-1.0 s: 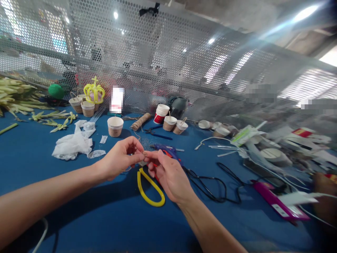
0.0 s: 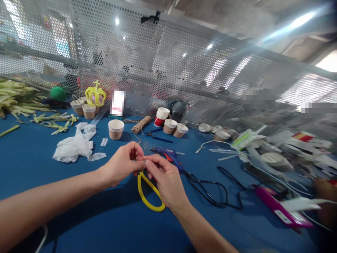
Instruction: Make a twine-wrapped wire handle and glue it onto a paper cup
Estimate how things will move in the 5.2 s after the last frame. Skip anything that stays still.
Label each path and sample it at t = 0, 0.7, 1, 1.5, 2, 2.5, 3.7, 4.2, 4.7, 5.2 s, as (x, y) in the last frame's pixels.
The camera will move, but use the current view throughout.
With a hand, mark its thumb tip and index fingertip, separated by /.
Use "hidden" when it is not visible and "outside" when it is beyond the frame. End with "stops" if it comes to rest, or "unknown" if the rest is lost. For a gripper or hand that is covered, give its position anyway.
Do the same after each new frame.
twine-wrapped wire: (144, 160) (145, 172) (147, 167) (151, 167) (150, 163) (150, 164) (150, 162) (149, 164) (148, 162) (146, 158)
left hand: (154, 163)/(142, 157) (158, 164)/(149, 175) (157, 165)/(146, 176) (156, 165)/(146, 176) (154, 161)/(146, 172) (154, 165)/(146, 174) (153, 161)/(145, 171) (152, 163)/(145, 171) (152, 161)/(145, 169) (151, 158)/(143, 164)
right hand: (146, 161)/(143, 160) (154, 158)/(150, 154) (152, 160)/(148, 156) (154, 160)/(151, 161) (153, 160)/(149, 157) (154, 160)/(150, 161) (152, 160)/(149, 156) (152, 159)/(150, 164) (153, 159)/(147, 156) (157, 156)/(148, 153)

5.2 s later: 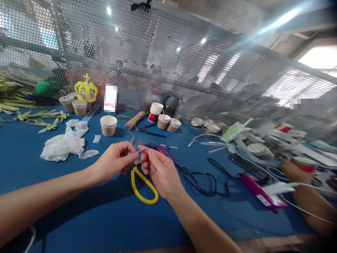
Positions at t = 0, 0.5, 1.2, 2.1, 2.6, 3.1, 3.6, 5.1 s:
twine-wrapped wire: (138, 153) (137, 153) (139, 155) (138, 159) (140, 158) (139, 161) (136, 153) (136, 151)
left hand: (142, 152)/(135, 158) (141, 156)/(133, 157) (142, 158)/(135, 161) (144, 158)/(135, 166) (143, 159)/(134, 165) (140, 161)/(134, 169) (137, 153)/(135, 160) (135, 152)/(132, 158)
right hand: (148, 150)/(140, 148) (151, 148)/(151, 163) (147, 152)/(149, 157) (142, 152)/(144, 160) (149, 148)/(142, 158) (141, 154)/(142, 162) (146, 148)/(148, 158) (135, 159)/(142, 173)

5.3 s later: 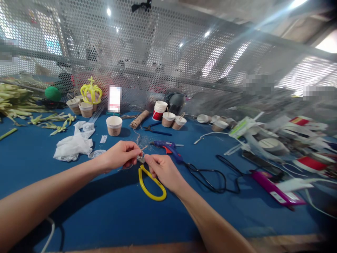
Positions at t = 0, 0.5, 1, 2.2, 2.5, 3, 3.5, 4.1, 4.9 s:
twine-wrapped wire: (143, 150) (145, 152) (137, 150) (139, 152) (137, 152) (131, 158) (133, 155) (139, 149) (137, 144)
left hand: (142, 151)/(139, 157) (145, 153)/(141, 160) (136, 136)/(140, 136) (138, 151)/(138, 155) (138, 152)/(134, 159) (135, 157)/(131, 164) (134, 157)/(132, 163) (141, 149)/(136, 158) (138, 151)/(133, 155)
right hand: (145, 154)/(152, 171) (145, 152)/(144, 151) (148, 136)/(149, 143) (150, 139)/(150, 145) (144, 148)/(140, 145) (136, 154)/(140, 157) (138, 153)/(140, 155) (145, 146)/(147, 152) (148, 145)/(147, 141)

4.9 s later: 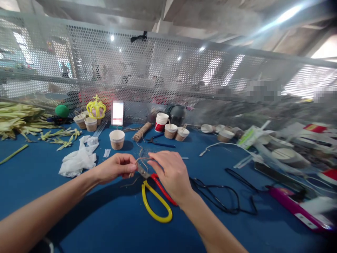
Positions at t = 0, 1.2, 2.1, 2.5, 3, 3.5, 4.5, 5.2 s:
twine-wrapped wire: (138, 160) (139, 169) (139, 164) (140, 161) (140, 161) (140, 160) (138, 159) (137, 153)
left hand: (139, 167)/(134, 171) (141, 173)/(137, 179) (142, 168)/(136, 175) (143, 166)/(137, 174) (144, 168)/(138, 175) (144, 167)/(140, 174) (138, 164)/(137, 170) (137, 157)/(136, 163)
right hand: (149, 161)/(147, 156) (143, 165)/(144, 168) (149, 160)/(149, 161) (148, 159)/(151, 156) (150, 159)/(152, 158) (152, 158)/(152, 161) (151, 160)/(148, 158) (152, 158)/(151, 152)

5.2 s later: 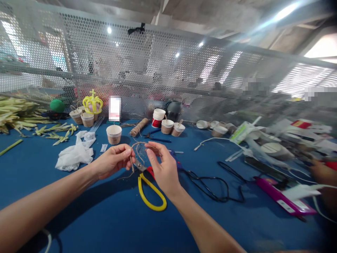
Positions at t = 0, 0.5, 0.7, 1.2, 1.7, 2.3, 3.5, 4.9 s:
twine-wrapped wire: (134, 145) (133, 145) (134, 155) (134, 159) (136, 160) (137, 159) (137, 156) (134, 166)
left hand: (134, 150)/(133, 155) (132, 147)/(131, 153) (136, 154)/(134, 162) (137, 155)/(135, 165) (136, 159)/(134, 169) (137, 161)/(133, 167) (138, 160)/(134, 162) (134, 169)/(130, 173)
right hand: (149, 150)/(148, 144) (148, 151)/(146, 153) (142, 156)/(139, 150) (142, 156)/(138, 157) (141, 156)/(139, 157) (142, 157)/(138, 156) (148, 150)/(144, 147) (140, 157)/(138, 166)

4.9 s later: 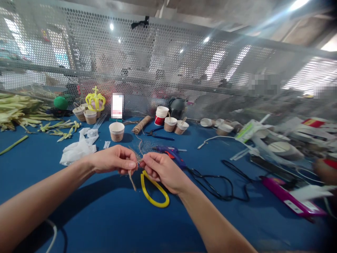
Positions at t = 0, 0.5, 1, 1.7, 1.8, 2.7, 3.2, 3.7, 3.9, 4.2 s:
twine-wrapped wire: (137, 162) (139, 152) (141, 156) (142, 158) (142, 157) (143, 160) (141, 159) (141, 161) (142, 163) (144, 161)
left hand: (138, 165)/(133, 169) (138, 150)/(136, 152) (137, 148)/(136, 153) (136, 147)/(136, 151) (136, 145)/(135, 150) (137, 148)/(137, 151) (133, 140)/(133, 145) (134, 141)/(133, 148) (134, 142)/(134, 149) (136, 144)/(138, 150)
right hand: (143, 154)/(141, 163) (144, 154)/(144, 154) (147, 151)/(146, 155) (149, 151)/(147, 156) (148, 153)/(144, 153) (148, 153)/(146, 158) (148, 151)/(145, 157) (150, 150)/(146, 155) (154, 146)/(149, 151) (154, 146)/(148, 151)

